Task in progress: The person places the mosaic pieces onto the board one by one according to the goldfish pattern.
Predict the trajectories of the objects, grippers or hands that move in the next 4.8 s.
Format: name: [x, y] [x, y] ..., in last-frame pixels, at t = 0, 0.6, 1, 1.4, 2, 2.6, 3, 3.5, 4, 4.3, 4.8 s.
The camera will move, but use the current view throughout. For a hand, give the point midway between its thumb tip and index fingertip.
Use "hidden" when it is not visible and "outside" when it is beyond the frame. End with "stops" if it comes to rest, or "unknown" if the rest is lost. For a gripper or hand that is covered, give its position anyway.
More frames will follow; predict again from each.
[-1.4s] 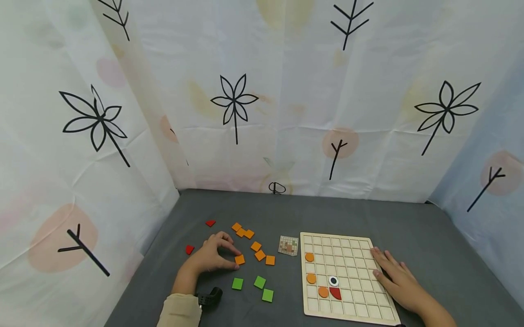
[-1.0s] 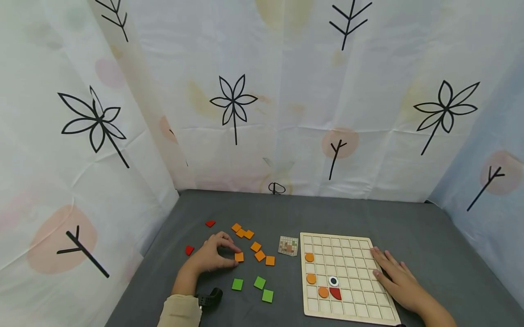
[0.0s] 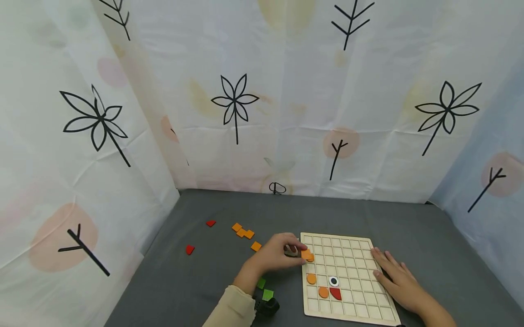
orange square tile: [306, 254] [332, 269] stops
left hand: [306, 259] [333, 272] [333, 273] [332, 272] [332, 273] [331, 273] [319, 259] [251, 226] [213, 220] [210, 221] [211, 225]

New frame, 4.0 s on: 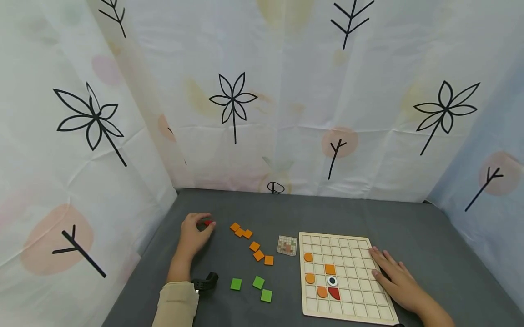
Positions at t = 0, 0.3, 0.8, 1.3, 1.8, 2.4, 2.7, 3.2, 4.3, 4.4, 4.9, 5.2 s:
red quarter-circle tile: [208, 223] [209, 223] [210, 222] [210, 224] [211, 226] [231, 218] [255, 214] [300, 232] [328, 256] stops
left hand: [211, 220] [208, 221] [209, 225] [210, 228] [211, 228] [232, 220] [257, 218] [301, 235] [330, 260] [331, 262] stops

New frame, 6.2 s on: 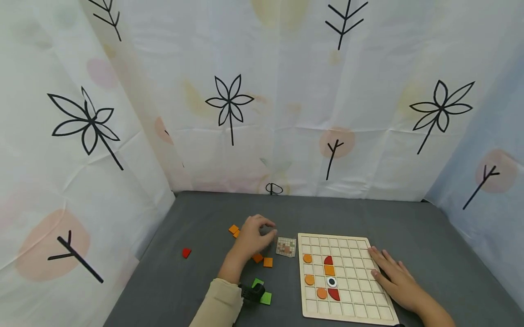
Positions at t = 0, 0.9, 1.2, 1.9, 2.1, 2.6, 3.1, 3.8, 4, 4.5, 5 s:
orange square tile: [233, 229] [234, 229] [235, 230] [233, 230] [233, 230] [232, 230] [251, 225] [333, 257] [342, 266] stops
left hand: [275, 231] [233, 234] [233, 235] [232, 231] [232, 232] [231, 233] [250, 229] [333, 261] [341, 269] [341, 274] [342, 275]

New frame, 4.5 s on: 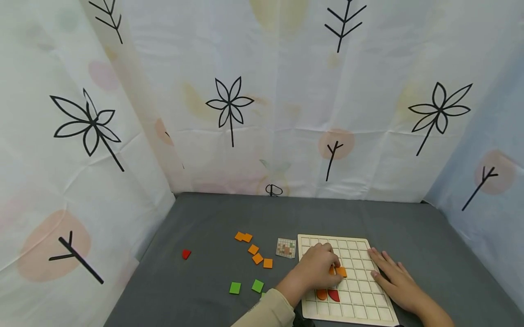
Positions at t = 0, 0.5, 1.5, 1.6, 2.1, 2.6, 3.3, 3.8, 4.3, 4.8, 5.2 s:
orange square tile: [240, 236] [240, 236] [240, 236] [240, 236] [240, 236] [241, 240] [260, 237] [317, 257] [345, 284] stops
left hand: [341, 275] [341, 276] [278, 241] [265, 236] [240, 239] [238, 244] [257, 242] [317, 262] [343, 287] stops

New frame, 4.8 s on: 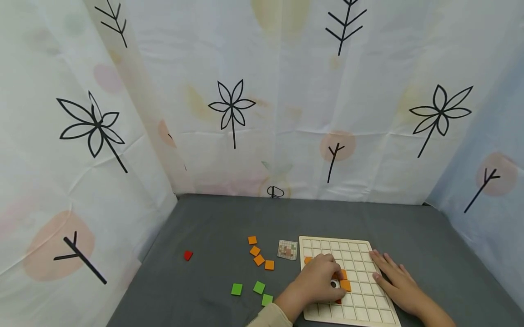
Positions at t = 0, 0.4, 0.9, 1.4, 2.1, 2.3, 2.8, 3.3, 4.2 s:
orange square tile: [252, 240] [252, 240] [252, 240] [252, 240] [252, 240] [252, 240] [252, 240] [252, 239] [331, 272]
left hand: [343, 288] [343, 289] [343, 289] [324, 268] [248, 235] [243, 236] [249, 242] [250, 244] [329, 276]

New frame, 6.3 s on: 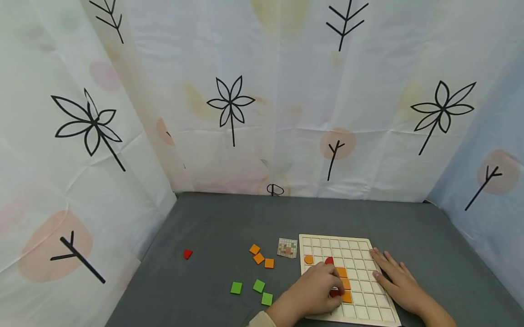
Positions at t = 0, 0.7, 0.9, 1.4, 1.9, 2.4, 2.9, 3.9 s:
orange square tile: [255, 249] [255, 249] [255, 249] [255, 249] [255, 251] [255, 249] [252, 243] [336, 263]
left hand: [342, 300] [308, 261] [282, 248] [253, 252] [253, 254] [252, 253] [250, 247] [335, 267]

